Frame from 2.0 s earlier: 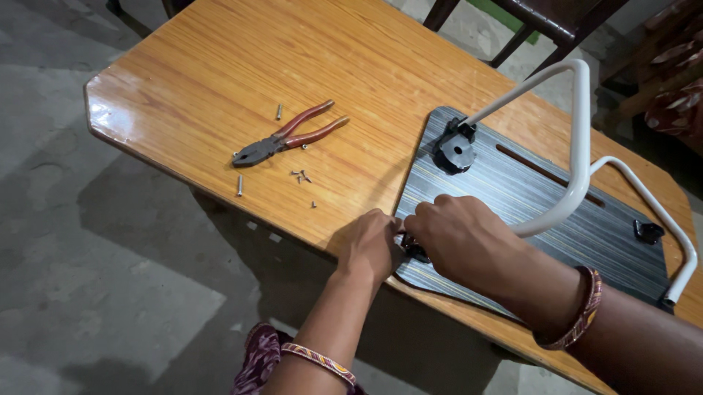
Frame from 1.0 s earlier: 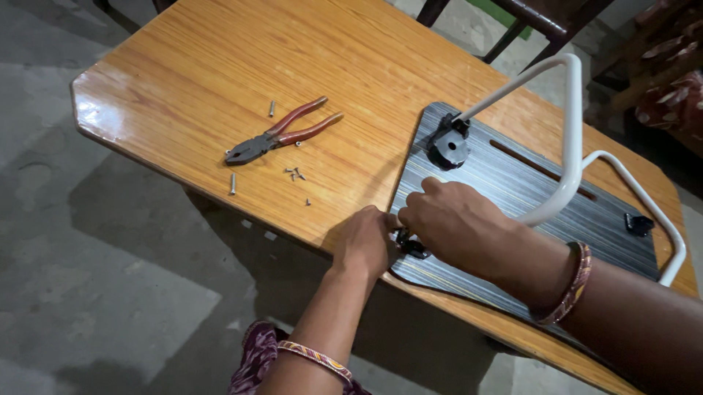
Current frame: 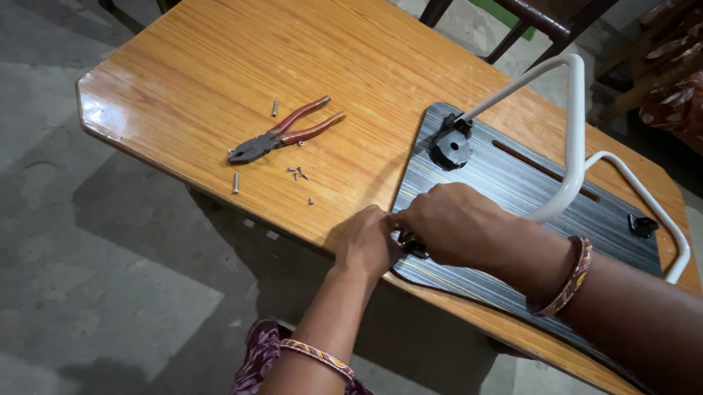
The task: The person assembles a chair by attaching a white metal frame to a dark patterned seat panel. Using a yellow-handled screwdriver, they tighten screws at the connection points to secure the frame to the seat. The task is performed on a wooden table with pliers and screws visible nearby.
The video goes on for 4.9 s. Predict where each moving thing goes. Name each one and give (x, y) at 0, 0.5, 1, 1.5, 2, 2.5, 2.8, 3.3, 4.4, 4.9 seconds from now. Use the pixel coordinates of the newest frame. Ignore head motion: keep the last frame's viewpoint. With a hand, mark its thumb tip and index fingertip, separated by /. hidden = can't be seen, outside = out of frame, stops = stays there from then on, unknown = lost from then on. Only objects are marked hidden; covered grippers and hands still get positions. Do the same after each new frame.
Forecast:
left hand: (389, 232)/(397, 238) (392, 233)/(404, 228) (387, 239)/(399, 230) (389, 227)/(400, 230) (395, 244)/(402, 229) (390, 225)/(400, 233) (396, 240)/(410, 227) (391, 239)/(397, 231) stops
right hand: (429, 227)/(399, 225) (432, 233)/(429, 230) (426, 226)/(401, 222) (427, 231)/(434, 234) (417, 227)/(392, 229) (431, 231)/(432, 231) (427, 236)/(430, 232) (417, 237)/(398, 223) (412, 229)/(396, 227) (424, 231)/(427, 234)

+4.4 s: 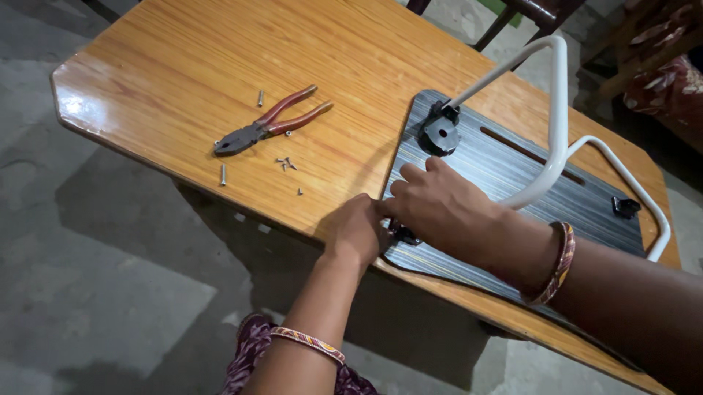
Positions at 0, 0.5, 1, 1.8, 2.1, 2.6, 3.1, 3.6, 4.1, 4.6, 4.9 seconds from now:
right hand: (406, 218)/(389, 216) (418, 220)/(421, 223) (424, 214)/(413, 204) (422, 215)/(429, 216) (413, 218)/(410, 217) (408, 224)/(412, 224) (406, 218)/(412, 213) (417, 214)/(407, 214) (426, 204)/(413, 209) (424, 206)/(407, 207) (425, 208)/(413, 209)

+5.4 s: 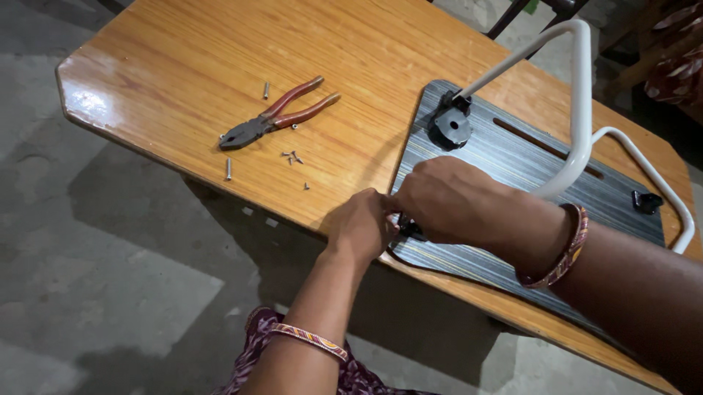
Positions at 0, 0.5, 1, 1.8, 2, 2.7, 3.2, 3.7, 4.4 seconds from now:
yellow-handled screwdriver: hidden hidden hidden hidden hidden hidden (446, 247) (460, 239) (454, 239)
left hand: (388, 217)/(407, 205) (394, 230)/(408, 210) (400, 241)/(395, 220) (396, 238)/(406, 208) (398, 244)/(393, 221) (390, 236)/(400, 211) (397, 241)/(410, 208) (401, 231)/(407, 210) (398, 236)/(415, 212)
right hand: (412, 208)/(393, 212) (421, 221)/(424, 215) (417, 213)/(410, 214) (424, 220)/(417, 213) (417, 219)/(413, 215) (426, 219)/(428, 217) (470, 252)/(470, 257) (466, 246)/(461, 238) (472, 247)/(456, 238)

